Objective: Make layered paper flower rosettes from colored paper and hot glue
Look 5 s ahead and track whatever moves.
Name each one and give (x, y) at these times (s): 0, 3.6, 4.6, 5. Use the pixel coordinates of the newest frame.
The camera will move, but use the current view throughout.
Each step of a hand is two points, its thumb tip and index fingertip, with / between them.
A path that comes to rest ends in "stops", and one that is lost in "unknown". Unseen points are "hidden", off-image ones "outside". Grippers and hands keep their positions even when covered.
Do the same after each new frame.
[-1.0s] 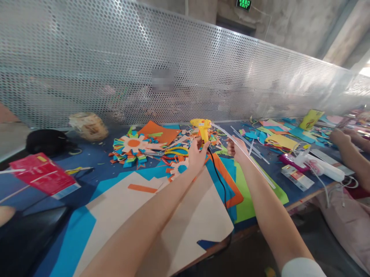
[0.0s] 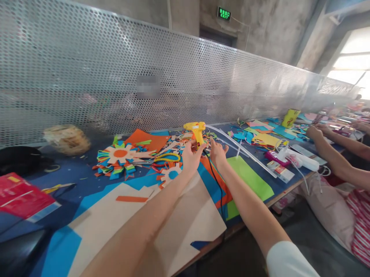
yellow hot glue gun: (197, 131) (213, 150) (210, 152) (210, 152)
left hand: (205, 144)/(200, 141) (155, 183)/(160, 175) (157, 182)/(161, 172) (142, 187)/(149, 175)
right hand: (209, 151)/(208, 139) (213, 155)/(213, 153) (184, 168)/(184, 164) (185, 170)/(184, 164)

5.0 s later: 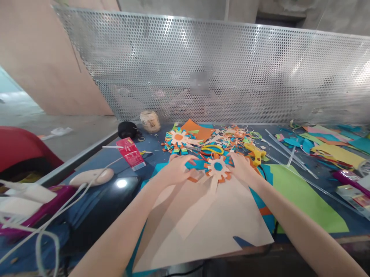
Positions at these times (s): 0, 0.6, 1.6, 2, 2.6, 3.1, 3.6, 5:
peach and orange paper rosette with blue center: (218, 167) (214, 169) (215, 155) (236, 138) (234, 150) (221, 168) (214, 180) (215, 179)
left hand: (193, 169)/(198, 161) (205, 170)/(203, 161) (203, 161)/(197, 147) (191, 160)/(191, 157) (193, 164)/(192, 161) (178, 149)/(179, 149) (195, 135)/(194, 131) unknown
right hand: (228, 165)/(227, 159) (228, 163)/(225, 157) (230, 152)/(232, 150) (251, 139)/(254, 141) (247, 144)/(249, 139) (234, 153)/(229, 151) (223, 172)/(220, 173) (217, 174)/(215, 173)

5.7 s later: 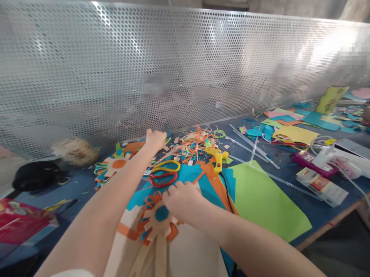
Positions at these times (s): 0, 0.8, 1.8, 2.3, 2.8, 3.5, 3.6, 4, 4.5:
small blue paper sheet: (168, 135) (144, 129) (137, 146) (132, 158) (119, 172) (124, 183) (136, 174) (115, 172) (94, 170)
left hand: (167, 141)/(167, 141) (127, 108)/(120, 115) unknown
right hand: (170, 200)/(168, 199) (172, 200)/(171, 198) (165, 183)/(174, 161) (167, 184)/(173, 162) (165, 188)/(170, 161) (150, 176)/(157, 176) (155, 170)/(160, 172) (173, 174)/(174, 169) (167, 176)/(169, 166)

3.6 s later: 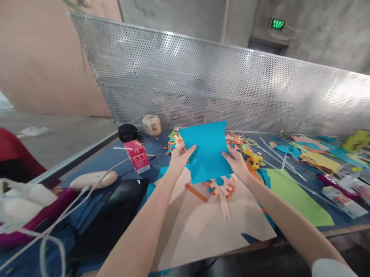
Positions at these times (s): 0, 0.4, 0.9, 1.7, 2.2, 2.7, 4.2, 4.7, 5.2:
small blue paper sheet: (206, 151) (189, 146) (175, 141) (192, 147) (208, 156) (212, 159) (214, 161) stops
red-handled scissors: (215, 160) (215, 160) (210, 159) (233, 153) (239, 158) (242, 158) hidden (242, 161) (242, 161)
right hand: (223, 151)/(220, 154) (221, 160)/(220, 158) (214, 161)/(215, 155) (227, 160)/(230, 162) (229, 161)/(232, 161) (231, 158)/(236, 164) unknown

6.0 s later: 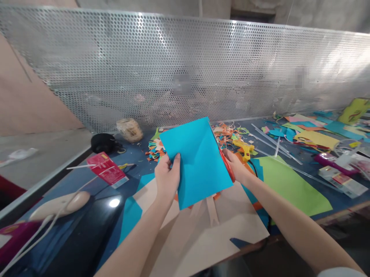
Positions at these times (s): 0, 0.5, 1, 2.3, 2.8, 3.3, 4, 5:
small blue paper sheet: (196, 162) (198, 163) (200, 163) (169, 148) (144, 143) (173, 151) (168, 143) (142, 131)
red-handled scissors: (224, 158) (224, 158) (226, 157) (222, 155) (215, 169) (215, 164) stops
left hand: (178, 155)/(171, 168) (180, 155)/(175, 167) (182, 155)/(180, 165) (154, 152)/(155, 159) (129, 153)/(131, 158) (162, 149)/(160, 144) (165, 150)/(160, 144) (152, 145)/(147, 140)
right hand: (217, 155)/(220, 160) (218, 153)/(221, 159) (217, 155)/(220, 159) (214, 156)/(219, 159) (210, 170)/(216, 172) (209, 167)/(218, 168) (209, 164)/(217, 166) (208, 170)/(217, 168)

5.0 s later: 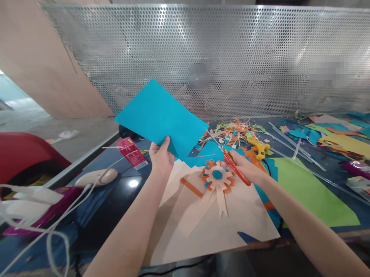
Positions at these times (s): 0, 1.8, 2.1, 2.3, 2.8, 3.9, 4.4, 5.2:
small blue paper sheet: (162, 121) (181, 131) (182, 135) (171, 125) hidden (172, 122) (173, 122) (176, 123)
red-handled scissors: (230, 159) (224, 172) stops
left hand: (170, 134)/(166, 129) (176, 136)/(170, 141) stops
right hand: (220, 164)/(229, 164) (215, 180)/(221, 177) unknown

